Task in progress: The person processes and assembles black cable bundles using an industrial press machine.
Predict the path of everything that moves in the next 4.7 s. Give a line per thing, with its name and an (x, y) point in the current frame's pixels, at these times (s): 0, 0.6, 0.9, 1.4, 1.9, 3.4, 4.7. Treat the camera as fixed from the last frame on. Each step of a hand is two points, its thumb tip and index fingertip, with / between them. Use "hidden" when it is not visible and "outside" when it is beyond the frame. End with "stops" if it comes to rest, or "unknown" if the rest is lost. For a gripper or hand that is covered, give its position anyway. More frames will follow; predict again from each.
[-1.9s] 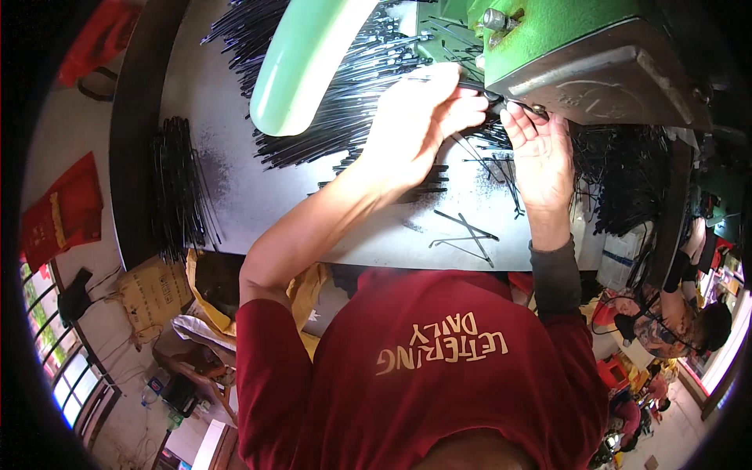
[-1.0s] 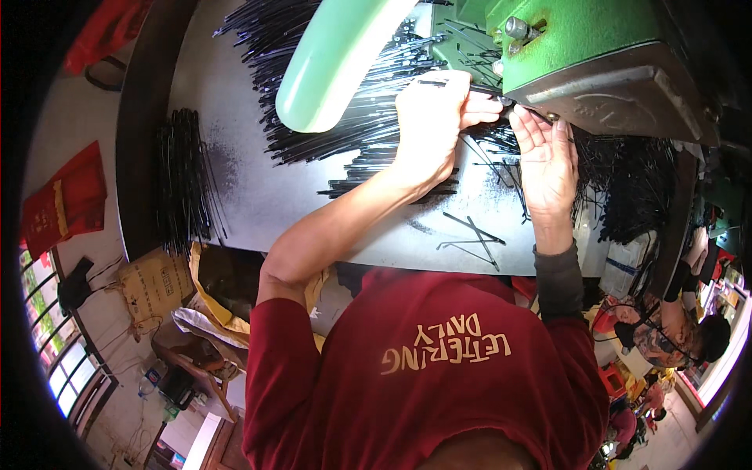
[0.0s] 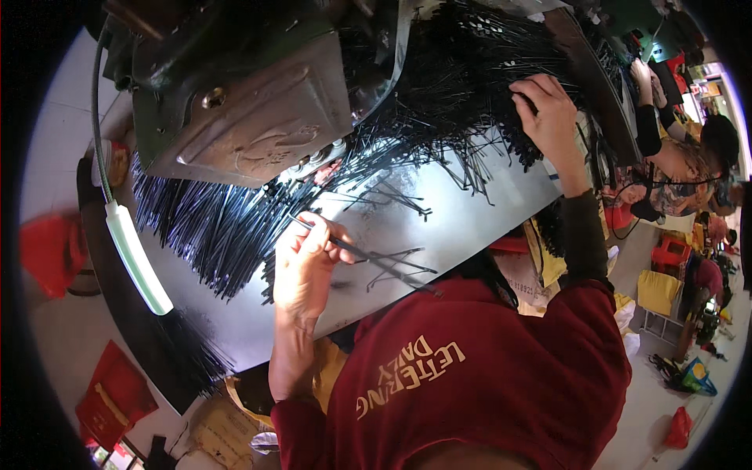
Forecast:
bundle of black metal ribs: (358, 253) (329, 245) (323, 244) (327, 243) (328, 239) stops
thin metal wire: hidden hidden (403, 215) (400, 211) (387, 210) (366, 243) (360, 247)
left hand: (319, 228)/(326, 231) (314, 201)/(321, 204) (317, 188)/(326, 187) (319, 180)/(314, 164) (320, 172)/(317, 151) (330, 165)/(315, 169) (316, 156)/(319, 157)
right hand: (519, 96)/(517, 88) (362, 182)/(349, 176) (339, 182)/(339, 181) (335, 157)/(335, 158) (336, 153)/(335, 158) (347, 213)/(353, 231) (341, 191)/(339, 212)

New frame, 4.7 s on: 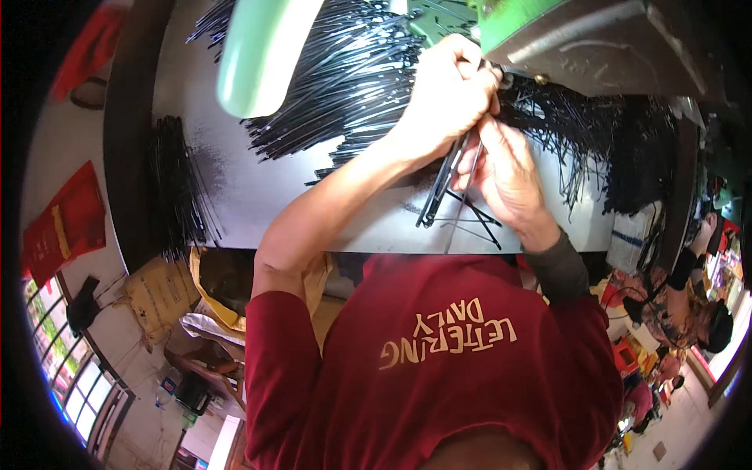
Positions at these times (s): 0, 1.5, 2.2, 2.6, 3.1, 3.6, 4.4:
thin metal wire: (469, 186) (483, 146) (475, 155) (480, 154) (479, 149) (477, 147) (455, 155)
left hand: (499, 77)/(494, 79) (388, 191)/(388, 180) (392, 190)/(391, 182) (414, 183)/(420, 168) (407, 165)/(405, 155) (402, 164)/(400, 158) (409, 130)/(412, 129)
right hand: (489, 123)/(467, 140) (497, 161)/(493, 151) (485, 168)/(481, 153) (486, 164)/(482, 150) (483, 162)/(482, 154) (482, 161)/(481, 154) (449, 174)/(451, 171)

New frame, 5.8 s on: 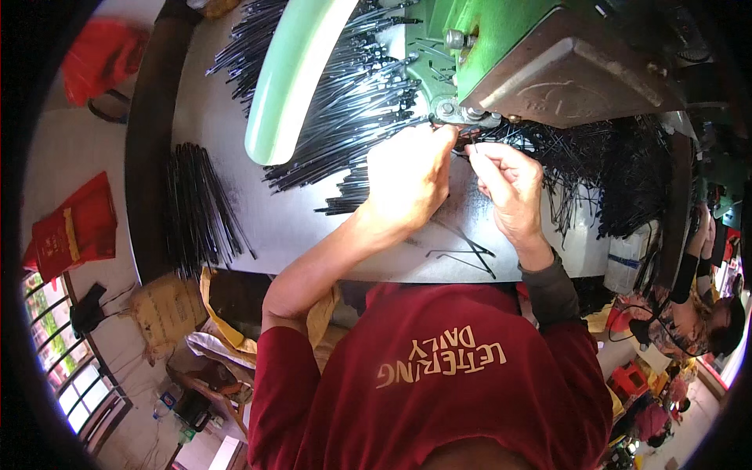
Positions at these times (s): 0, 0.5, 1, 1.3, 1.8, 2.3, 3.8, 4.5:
thin metal wire: (475, 150) (481, 130) hidden hidden hidden hidden hidden hidden
left hand: (443, 145)/(451, 135) (453, 132)/(455, 130) (432, 124)/(437, 116) (411, 111)/(422, 94) (406, 111)/(404, 98) (392, 104)/(395, 89) (369, 105)/(389, 117) (370, 112)/(366, 108)
right hand: (473, 158)/(468, 151) (481, 140)/(476, 134) (474, 134)/(465, 135) (452, 121)/(440, 124) (479, 132)/(464, 134) (464, 125)/(451, 126) (446, 112)/(435, 112) (451, 121)/(444, 129)

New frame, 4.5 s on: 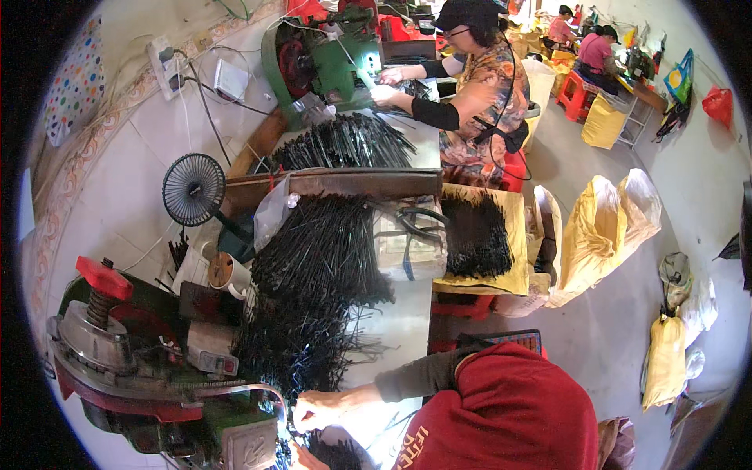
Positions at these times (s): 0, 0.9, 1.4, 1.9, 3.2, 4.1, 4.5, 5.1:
left hand: (302, 455)/(303, 452) (302, 455)/(299, 449) (301, 454)/(314, 444) (285, 460)/(286, 452) (303, 443)/(296, 436) (380, 438)/(358, 425) (325, 436)/(326, 434) (307, 430)/(308, 427)
right hand: (302, 426)/(310, 427) (303, 428)/(310, 428) (304, 425)/(314, 423) (304, 425)/(317, 420) (308, 422)/(309, 423) (351, 385)/(351, 383) (339, 389)/(336, 389) (327, 422)/(320, 421)

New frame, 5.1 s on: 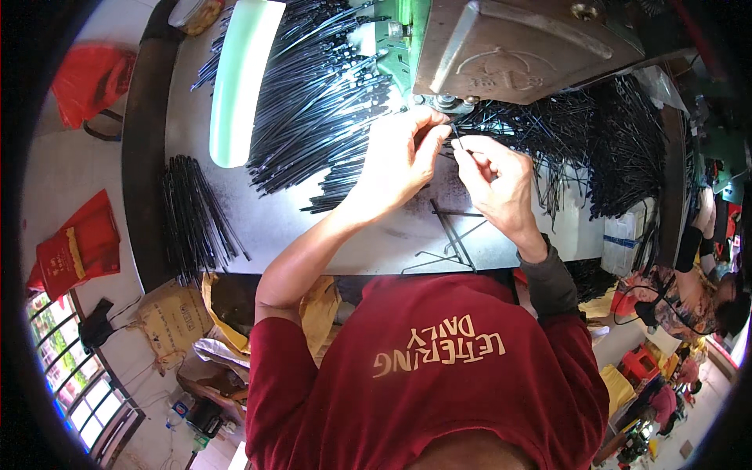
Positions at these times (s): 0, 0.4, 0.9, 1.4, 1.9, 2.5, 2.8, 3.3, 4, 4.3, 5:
thin metal wire: (459, 142) (455, 138) (456, 109) hidden hidden hidden hidden hidden hidden hidden hidden
left hand: (445, 130)/(443, 127) (440, 131)/(438, 123) (442, 109)/(437, 109) (428, 127)/(432, 110) (349, 113)/(345, 103) (405, 134)/(416, 107) (404, 128)/(413, 108) (407, 131)/(420, 108) (418, 127)/(425, 114) (413, 132)/(427, 108) (413, 130)/(425, 106)
right hand: (460, 156)/(459, 145) (455, 148)/(452, 144) (453, 120)/(448, 119) (457, 119)/(450, 120) (435, 160)/(428, 153) (467, 170)/(464, 164) (447, 144)/(447, 146) (452, 141)/(447, 141) (456, 133)/(453, 134) stops

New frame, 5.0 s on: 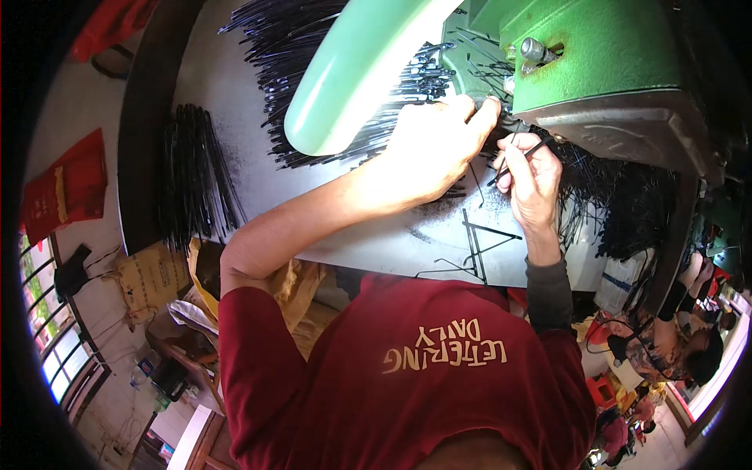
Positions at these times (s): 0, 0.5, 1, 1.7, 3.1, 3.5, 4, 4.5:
bundle of black metal ribs: hidden hidden (459, 143) (464, 140) (485, 126) (490, 107) (492, 102) (488, 102)
short black metal rod: (519, 160) (526, 160) (492, 159) hidden hidden hidden hidden hidden
left hand: (467, 136)/(486, 115) (470, 143)/(474, 111) (452, 156)/(452, 146) (402, 100)/(423, 103) (447, 110)/(457, 112) (471, 93)/(473, 95) stops
right hand: (507, 147)/(501, 146) (516, 147)/(509, 151) (512, 147)/(492, 144) (561, 156)/(540, 136) (560, 150)/(541, 141) (570, 146)/(554, 131) stops

